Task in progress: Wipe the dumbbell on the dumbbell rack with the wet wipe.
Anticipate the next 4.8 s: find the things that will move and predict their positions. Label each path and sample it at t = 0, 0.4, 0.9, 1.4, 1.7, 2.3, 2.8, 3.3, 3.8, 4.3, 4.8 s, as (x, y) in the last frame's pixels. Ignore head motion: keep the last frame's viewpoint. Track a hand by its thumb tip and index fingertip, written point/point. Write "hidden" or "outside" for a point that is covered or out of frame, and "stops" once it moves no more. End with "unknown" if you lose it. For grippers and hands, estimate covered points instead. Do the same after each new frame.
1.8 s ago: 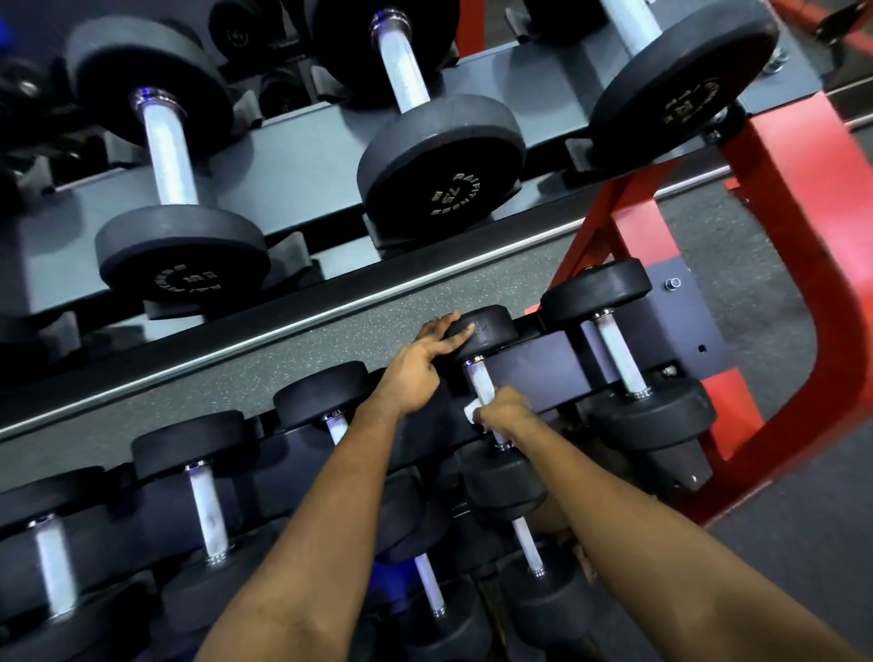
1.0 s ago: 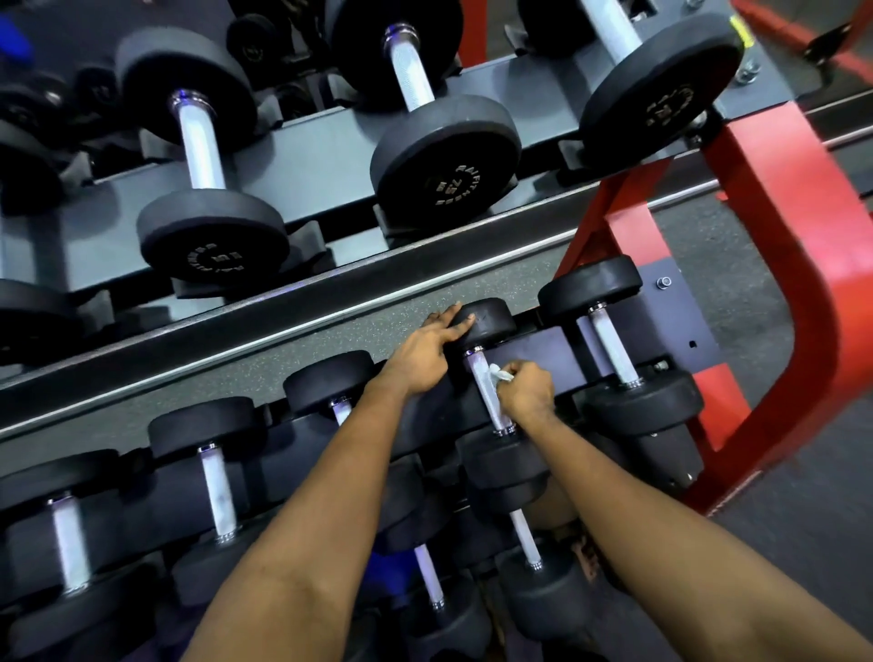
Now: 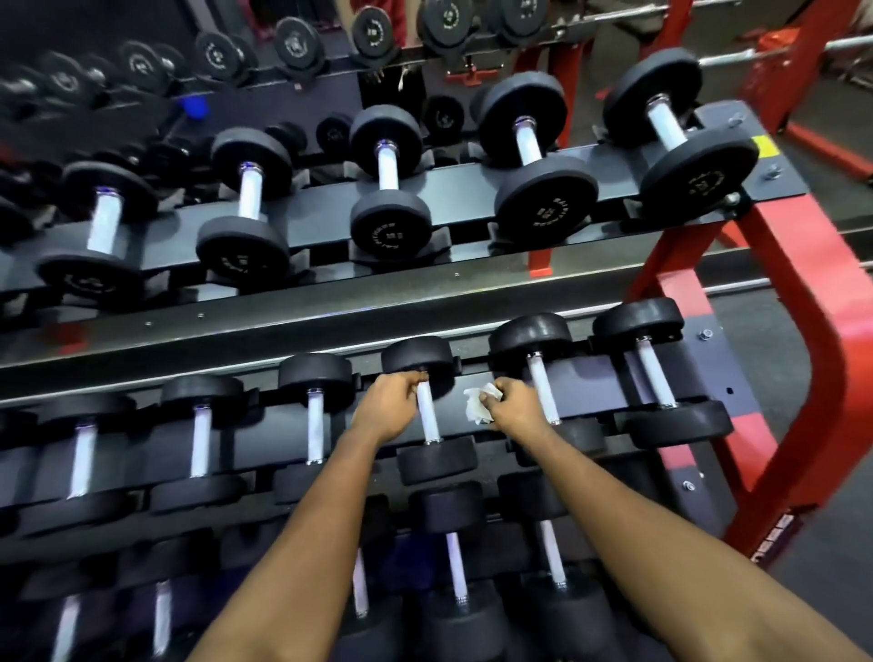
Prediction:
white wet wipe: (480, 403) (442, 411) (440, 414) (432, 426) (439, 423) (436, 424) (433, 425) (420, 431) (407, 438) stops
left hand: (405, 387)/(426, 376) (379, 378)/(391, 361) (388, 361)/(399, 336) (401, 355)/(412, 332) (401, 356)/(413, 331) (400, 359)/(411, 333) (406, 350)/(408, 338) stops
right hand: (479, 399)/(485, 407) (446, 409)/(447, 410) (442, 416)/(445, 419) (435, 427)/(442, 428) (441, 425)/(446, 431) (438, 427)/(443, 431) (437, 430)/(446, 428) (429, 427)/(432, 425) (415, 431)/(423, 432) (414, 427)/(418, 425) (422, 434)/(427, 424)

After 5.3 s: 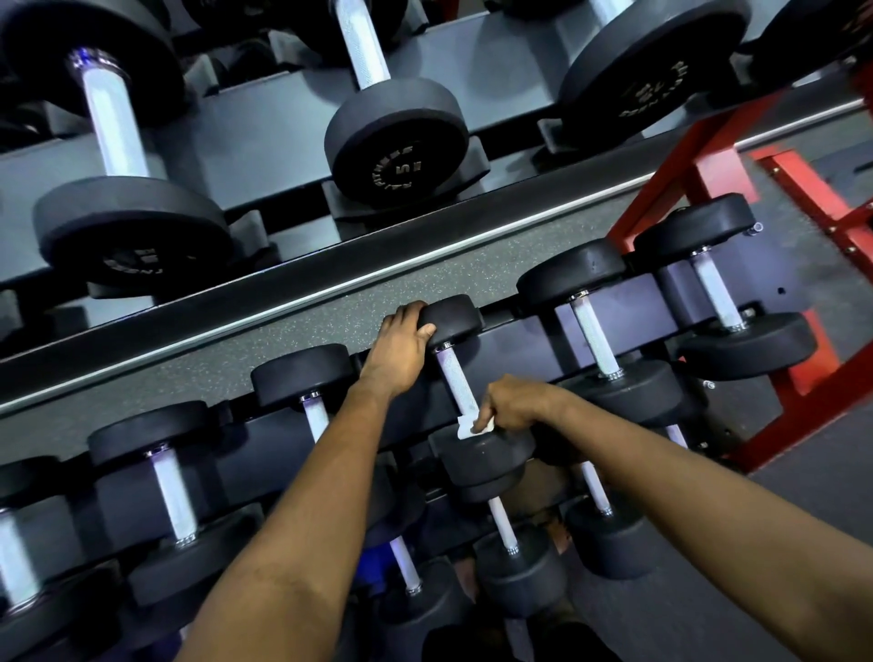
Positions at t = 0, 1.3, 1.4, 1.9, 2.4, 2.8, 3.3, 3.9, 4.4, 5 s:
white wet wipe: (472, 424) (473, 383) (475, 398) (480, 396) (486, 396) (473, 409) (456, 393) (457, 407) (452, 383) (445, 368)
right hand: (503, 415)/(475, 424) (472, 413)/(463, 402) (479, 433)/(469, 422) (444, 425)/(460, 396) (478, 415)/(480, 407) (481, 415)/(479, 408) (473, 399)/(463, 395) (470, 404)/(465, 401) (461, 410)/(451, 385) (462, 388)/(448, 367)

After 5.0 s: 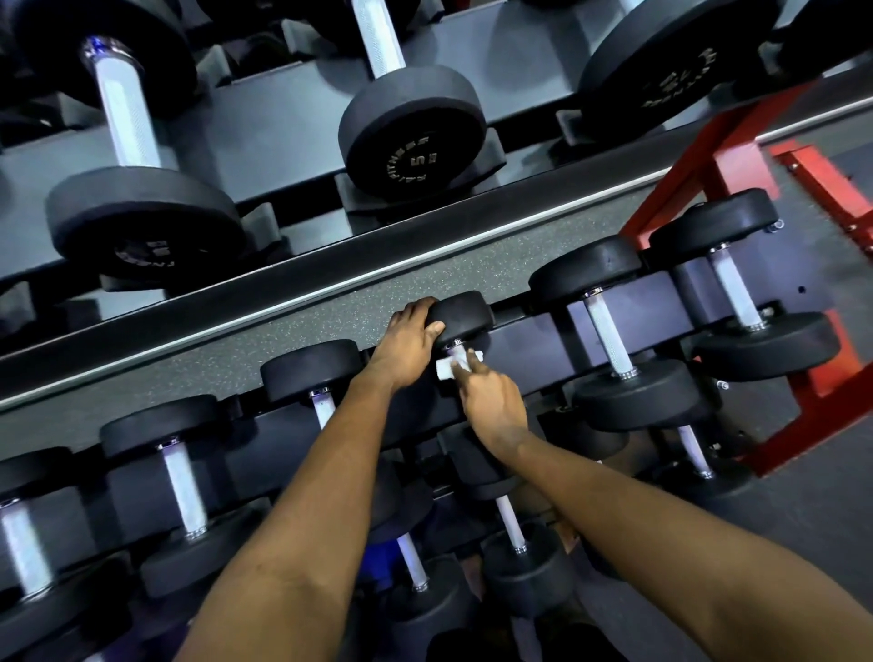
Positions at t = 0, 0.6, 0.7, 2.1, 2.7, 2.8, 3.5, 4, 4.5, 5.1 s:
white wet wipe: (456, 364) (463, 414) (458, 394) (462, 354) (452, 354) (456, 349) (455, 353) (465, 345) (446, 361) (461, 382)
right hand: (473, 385)/(458, 363) (480, 406)/(478, 407) (478, 388)/(468, 382) (444, 364)/(461, 355) (428, 396)/(457, 349) (426, 388)/(462, 346) (426, 408)/(451, 354) (439, 369)/(454, 355) (448, 353)/(444, 348) (452, 366)/(459, 368)

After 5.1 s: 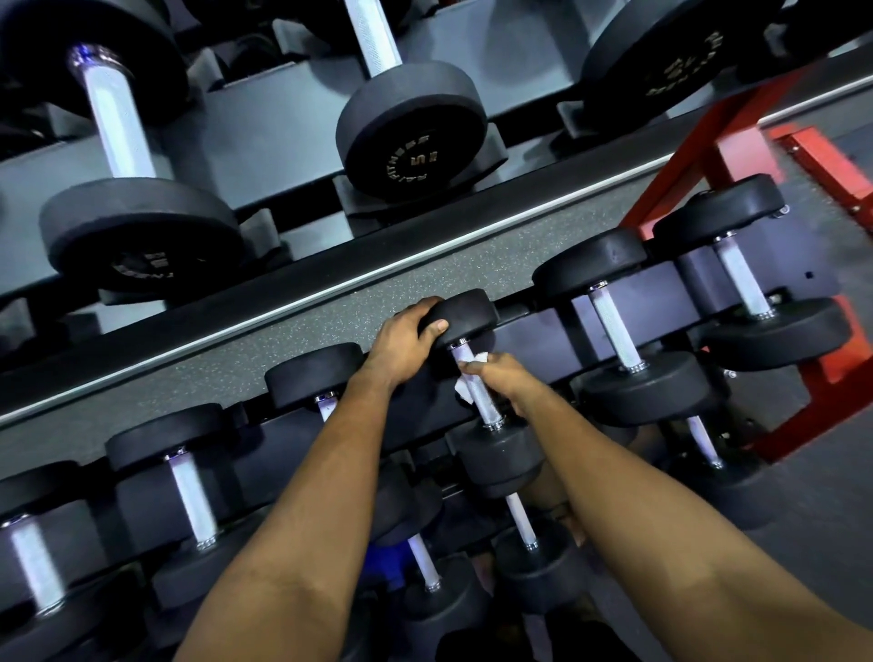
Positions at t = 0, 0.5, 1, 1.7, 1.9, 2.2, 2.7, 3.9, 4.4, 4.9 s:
white wet wipe: (468, 382) (462, 368) (466, 393) (471, 407) (474, 399) (462, 389) (489, 373) (420, 439) (377, 452) (359, 456)
left hand: (441, 322)/(437, 300) (440, 322)/(436, 300) (442, 321)/(437, 299) (442, 322)/(437, 299) (442, 321)/(436, 297) (442, 320)/(436, 297) (441, 322)/(432, 297) (327, 429)/(338, 427) (289, 396)/(295, 360) (294, 396)/(291, 352)
right hand: (458, 366)/(464, 368) (452, 364)/(465, 361) (452, 387)/(464, 381) (474, 408)/(474, 395) (466, 388)/(476, 383) (460, 388)/(464, 383) (481, 383)/(484, 375) (432, 434)/(420, 433) (382, 455)/(381, 444) (357, 465)/(365, 465)

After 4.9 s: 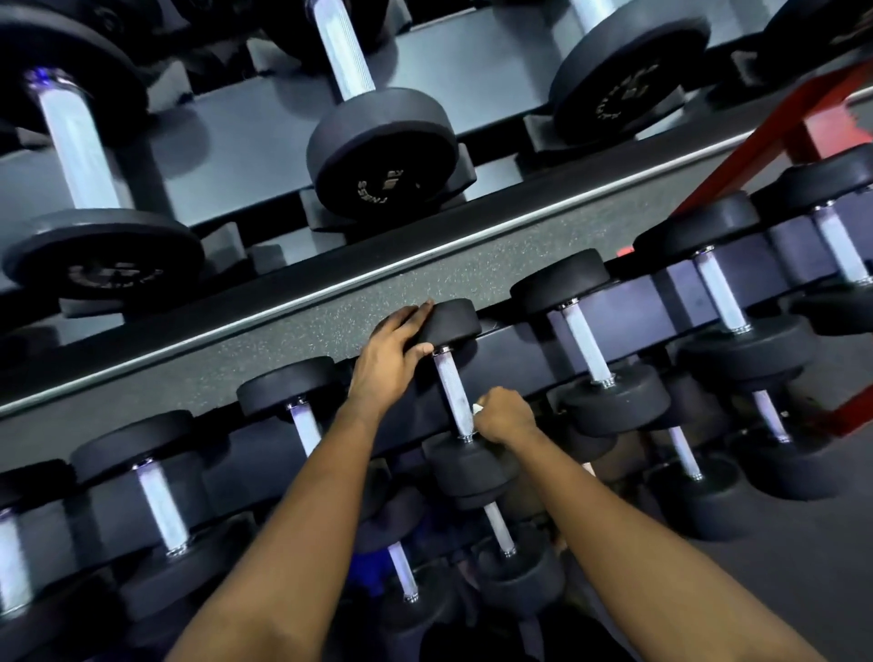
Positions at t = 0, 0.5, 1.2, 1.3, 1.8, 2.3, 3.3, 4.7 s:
white wet wipe: (477, 408) (473, 413) (452, 429) (449, 431) (434, 443) (437, 444) (448, 444) (480, 384)
right hand: (478, 415)/(481, 417) (474, 423)/(476, 422) (473, 426)/(472, 418) (472, 430)/(470, 420) (445, 437)/(450, 430) (448, 430)/(454, 426) (464, 442)/(453, 438) (494, 385)/(487, 382)

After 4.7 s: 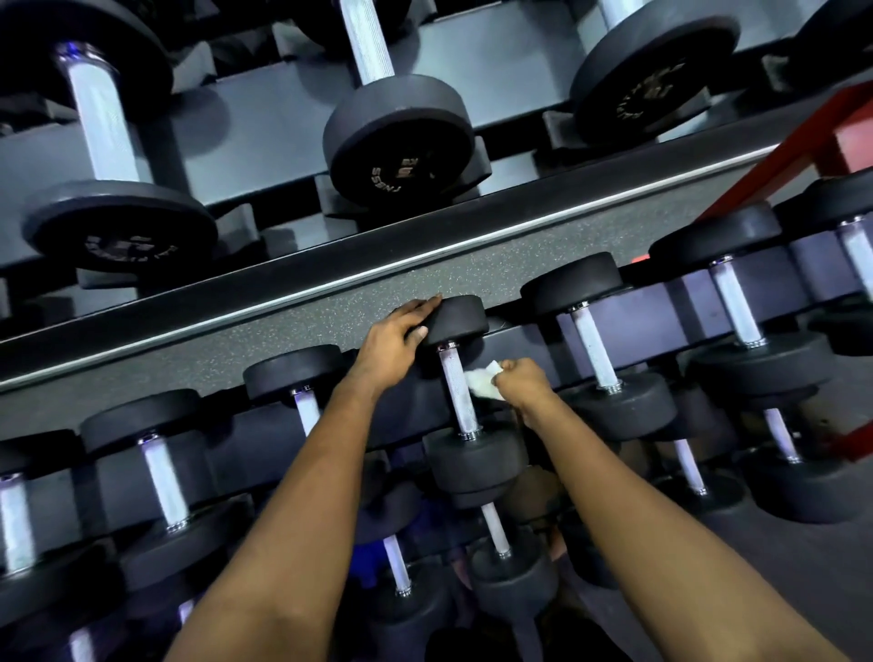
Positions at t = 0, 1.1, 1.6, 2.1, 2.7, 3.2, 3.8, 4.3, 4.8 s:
white wet wipe: (484, 382) (455, 349) (442, 353) (441, 355) (441, 355) (455, 355) stops
right hand: (498, 383)/(492, 380) (440, 359)/(445, 354) (423, 417)/(437, 359) (440, 403)/(433, 355) (433, 399)/(427, 354) (436, 415)/(456, 351) (427, 372)/(444, 356) (420, 405)/(461, 350) (427, 422)/(449, 355)

